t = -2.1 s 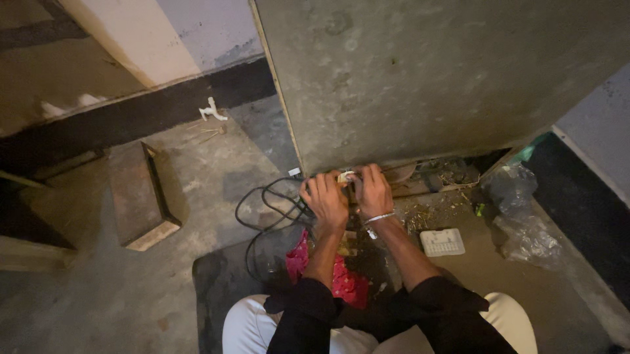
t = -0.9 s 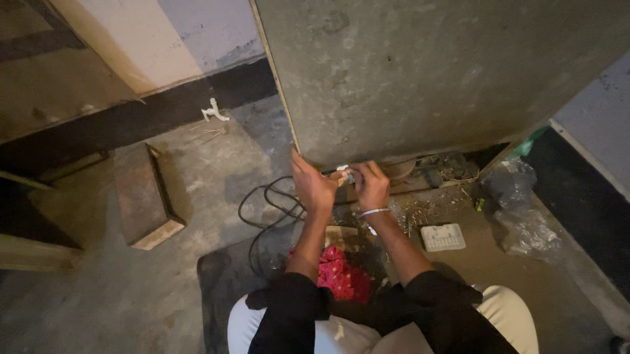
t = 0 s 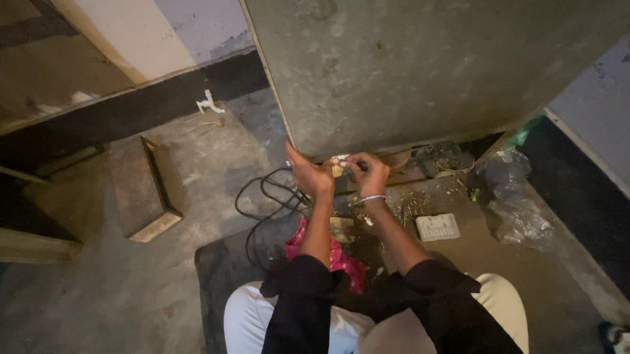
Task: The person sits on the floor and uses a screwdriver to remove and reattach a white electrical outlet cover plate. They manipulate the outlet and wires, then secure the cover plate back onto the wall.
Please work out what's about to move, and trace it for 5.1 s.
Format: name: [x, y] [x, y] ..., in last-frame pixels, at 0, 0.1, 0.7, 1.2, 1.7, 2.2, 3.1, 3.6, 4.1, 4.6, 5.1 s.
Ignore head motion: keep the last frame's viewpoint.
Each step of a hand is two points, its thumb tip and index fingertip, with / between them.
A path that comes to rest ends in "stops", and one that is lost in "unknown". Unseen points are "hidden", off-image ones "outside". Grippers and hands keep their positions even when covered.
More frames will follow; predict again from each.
red-handled screwdriver: hidden hidden [405, 241] [394, 262] [384, 245] [370, 236] [370, 230] [371, 223] [361, 224] [365, 217] [365, 214]
right hand: [345, 160]/[349, 158] [352, 168]/[355, 164] [398, 274]/[405, 266] [391, 264]/[397, 261] [387, 239]/[383, 247] [372, 244]/[372, 250] [373, 246]/[374, 239] [374, 245]/[381, 243] [365, 247]/[370, 243] [368, 235]/[375, 229] [369, 234]/[374, 231]

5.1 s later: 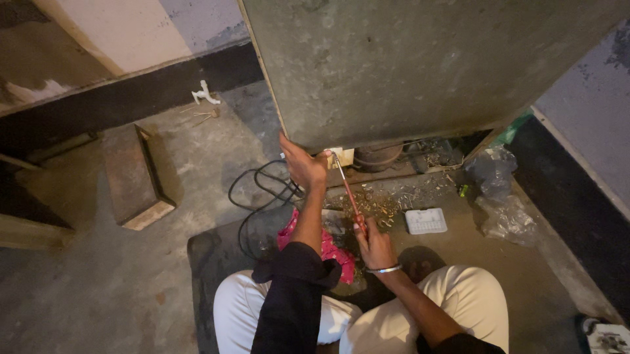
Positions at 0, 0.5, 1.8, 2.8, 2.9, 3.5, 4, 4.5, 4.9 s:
right hand: [357, 227]/[363, 223] [357, 228]/[363, 223] [356, 227]/[363, 224] [358, 221]/[350, 230] [361, 220]/[351, 232] [357, 219]/[349, 225] [358, 220]/[356, 227] [354, 220]/[351, 226] [349, 224]/[358, 224]

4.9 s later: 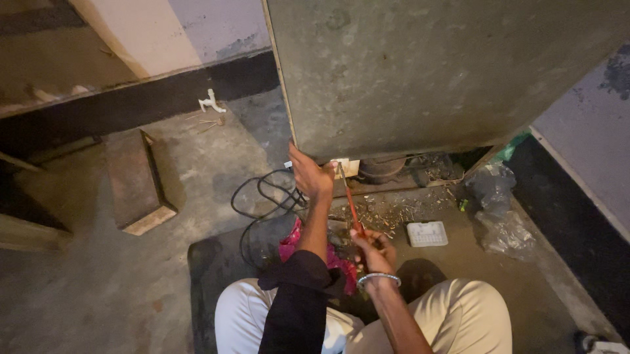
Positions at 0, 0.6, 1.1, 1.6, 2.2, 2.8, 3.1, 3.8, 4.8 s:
left hand: [345, 155]/[289, 143] [341, 159]/[289, 143] [341, 157]/[289, 142] [342, 157]/[288, 145] [338, 161]/[289, 143] [342, 158]/[288, 146] [337, 161]/[288, 142] [332, 175]/[290, 147] [321, 166]/[293, 148]
right hand: [354, 233]/[363, 233] [350, 234]/[358, 237] [363, 227]/[357, 237] [364, 226]/[361, 224] [361, 236]/[369, 236] [363, 230]/[362, 230] [351, 233]/[359, 230] [353, 234]/[361, 220] [353, 230]/[360, 213]

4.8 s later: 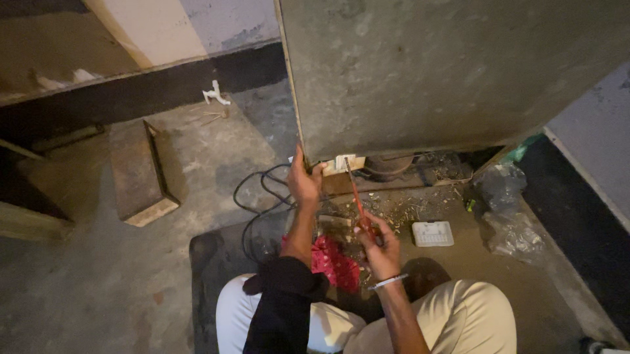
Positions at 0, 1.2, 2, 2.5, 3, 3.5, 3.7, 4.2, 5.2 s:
right hand: [357, 229]/[364, 212] [357, 231]/[363, 211] [352, 226]/[360, 208] [355, 230]/[358, 211] [353, 227]/[356, 216] [358, 225]/[357, 212] [363, 227]/[359, 212] [349, 226]/[351, 217] [366, 223]/[359, 211]

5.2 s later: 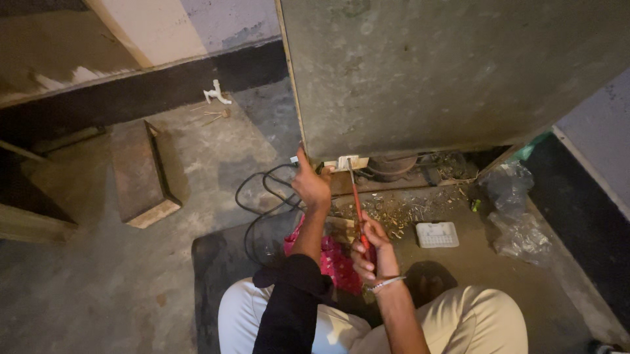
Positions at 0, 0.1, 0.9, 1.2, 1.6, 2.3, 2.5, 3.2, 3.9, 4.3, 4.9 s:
right hand: [371, 225]/[364, 213] [373, 224]/[365, 212] [355, 225]/[361, 207] [360, 224]/[361, 209] [368, 222]/[362, 209] [353, 226]/[360, 208] [351, 228]/[358, 209] [370, 224]/[360, 216] [356, 234]/[363, 217] [366, 226]/[361, 215] [350, 228]/[359, 211]

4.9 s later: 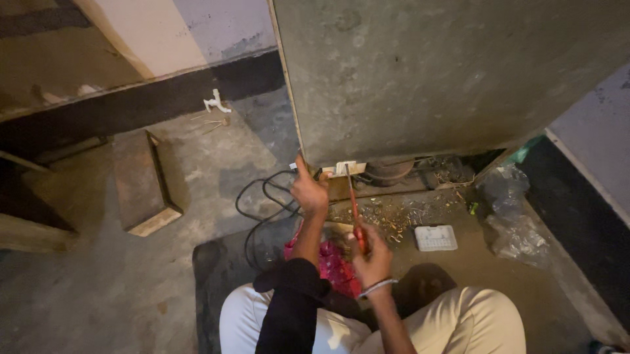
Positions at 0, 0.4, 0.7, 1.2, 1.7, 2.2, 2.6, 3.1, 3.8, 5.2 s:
red-handled screwdriver: [355, 215] [354, 215] [356, 215] [356, 215] [355, 214] [356, 215] [354, 215] [363, 214] [369, 245] [378, 243]
left hand: [328, 175]/[299, 155] [326, 175]/[297, 155] [327, 174]/[298, 155] [326, 176]/[297, 155] [327, 173]/[298, 154] [327, 175]/[298, 156] [329, 175]/[298, 156] [329, 173]/[298, 155] [321, 191]/[316, 183] [311, 188]/[309, 192]
right hand: [349, 232]/[358, 215] [353, 229]/[353, 226] [359, 230]/[358, 226] [369, 227]/[359, 219] [354, 234]/[361, 217] [355, 230]/[355, 222] [359, 230]/[355, 222] [367, 232]/[366, 218] [377, 262]/[375, 248] [377, 257]/[377, 242]

